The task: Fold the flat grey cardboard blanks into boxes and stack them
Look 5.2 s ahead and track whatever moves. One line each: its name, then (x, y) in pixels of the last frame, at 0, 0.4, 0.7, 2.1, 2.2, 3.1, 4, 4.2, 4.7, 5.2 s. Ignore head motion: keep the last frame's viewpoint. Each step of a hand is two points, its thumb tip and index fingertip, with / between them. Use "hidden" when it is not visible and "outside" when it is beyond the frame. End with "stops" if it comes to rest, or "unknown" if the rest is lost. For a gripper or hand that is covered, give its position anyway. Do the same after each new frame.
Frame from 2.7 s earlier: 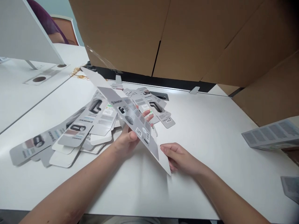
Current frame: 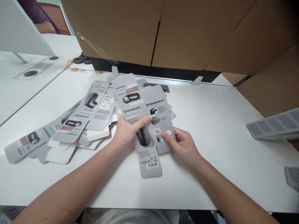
grey printed cardboard box blank: (146, 119) (145, 116) (149, 115) (154, 123) (153, 124) (140, 108) (142, 111) (149, 114) (160, 117) (147, 110)
left hand: (155, 115)/(148, 113) (149, 107)/(141, 100) (158, 116)/(148, 105) (160, 123)/(163, 119) (160, 119)/(164, 118) (138, 103)/(137, 97) (139, 105)/(145, 107) (148, 112)/(157, 115) (150, 126)/(165, 122) (143, 116)/(149, 108)
right hand: (161, 132)/(160, 138) (168, 130)/(165, 123) (166, 145)/(167, 120) (164, 139)/(167, 145) (165, 136)/(167, 144) (170, 126)/(170, 130) (163, 136)/(163, 136) (161, 145)/(162, 143) (170, 139)/(164, 145) (170, 127)/(169, 135)

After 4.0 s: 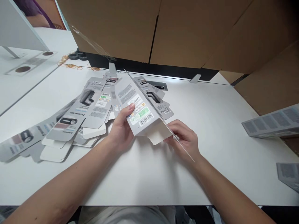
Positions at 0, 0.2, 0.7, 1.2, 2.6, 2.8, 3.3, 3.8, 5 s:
grey printed cardboard box blank: (139, 109) (146, 112) (157, 115) (145, 107) (132, 103) (127, 100) (132, 103) (132, 103) (146, 114)
left hand: (136, 102)/(142, 104) (145, 110)/(154, 113) (146, 123)/(163, 120) (140, 114)/(147, 106) (139, 107)/(139, 96) (132, 101)/(135, 96) (132, 102)/(138, 101) (129, 97)/(135, 96) (157, 117)/(154, 106)
right hand: (160, 134)/(160, 134) (158, 143)/(159, 140) (167, 136)/(162, 143) (167, 125)/(167, 133) (173, 126)/(177, 134) (171, 123)/(176, 131) (168, 127)/(174, 142) (162, 131)/(167, 123) (163, 132)/(177, 114)

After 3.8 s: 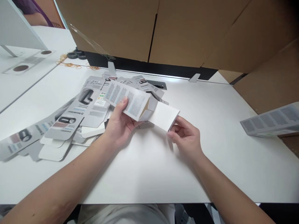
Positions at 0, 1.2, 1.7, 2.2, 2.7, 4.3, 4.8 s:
grey printed cardboard box blank: (131, 101) (145, 113) (146, 112) (148, 115) (148, 112) hidden hidden
left hand: (128, 96)/(134, 95) (156, 115)/(153, 105) (153, 113)/(154, 108) (159, 119)/(155, 107) (154, 116)/(156, 112) (149, 137)/(156, 121) (141, 128)/(152, 119)
right hand: (161, 130)/(166, 122) (162, 131)/(176, 113) (160, 139)/(174, 115) (164, 138)/(175, 122) (172, 134)/(173, 126) unknown

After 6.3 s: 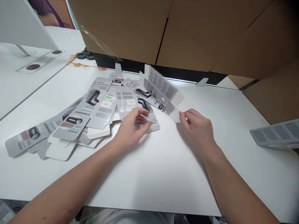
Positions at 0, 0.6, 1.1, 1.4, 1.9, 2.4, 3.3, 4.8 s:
grey printed cardboard box blank: (160, 91) (143, 100) (149, 109) (152, 109) (144, 118) (142, 122) (147, 109) (153, 115)
left hand: (152, 122)/(149, 117) (146, 109)/(124, 94) (154, 119)/(139, 102) (159, 123)/(143, 101) (148, 115)/(156, 110) (147, 123)/(157, 119) (158, 117)/(147, 120) (158, 118)/(155, 112)
right hand: (181, 112)/(183, 124) (162, 127)/(168, 136) (162, 132)/(157, 125) (162, 131)/(153, 122) (166, 135)/(158, 130) (159, 136)/(154, 132) (164, 125)/(161, 131) (161, 137)/(160, 130)

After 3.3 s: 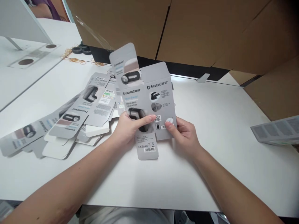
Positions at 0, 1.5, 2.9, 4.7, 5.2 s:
grey printed cardboard box blank: (147, 105) (152, 110) (144, 103) (147, 103) (140, 100)
left hand: (158, 113)/(147, 116) (159, 114)/(156, 108) (146, 102)/(153, 104) (149, 104)/(147, 100) (140, 98)/(142, 97)
right hand: (165, 121)/(162, 128) (161, 134)/(161, 127) (158, 142)/(160, 131) unknown

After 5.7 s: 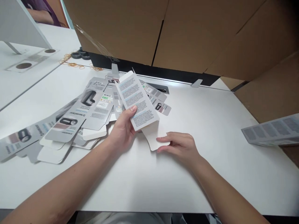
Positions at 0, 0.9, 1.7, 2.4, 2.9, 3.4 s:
grey printed cardboard box blank: (138, 103) (134, 104) (147, 113) (149, 116) (152, 115) (156, 120)
left hand: (139, 104)/(140, 102) (135, 100)/(138, 97) (157, 117)/(159, 110) (159, 120)/(158, 111) (161, 124)/(158, 115) (162, 129)/(160, 116)
right hand: (156, 149)/(157, 143) (155, 143)/(167, 120) (161, 138)/(180, 113) (159, 144)/(177, 115) (167, 137)/(175, 123) (170, 144)/(176, 132)

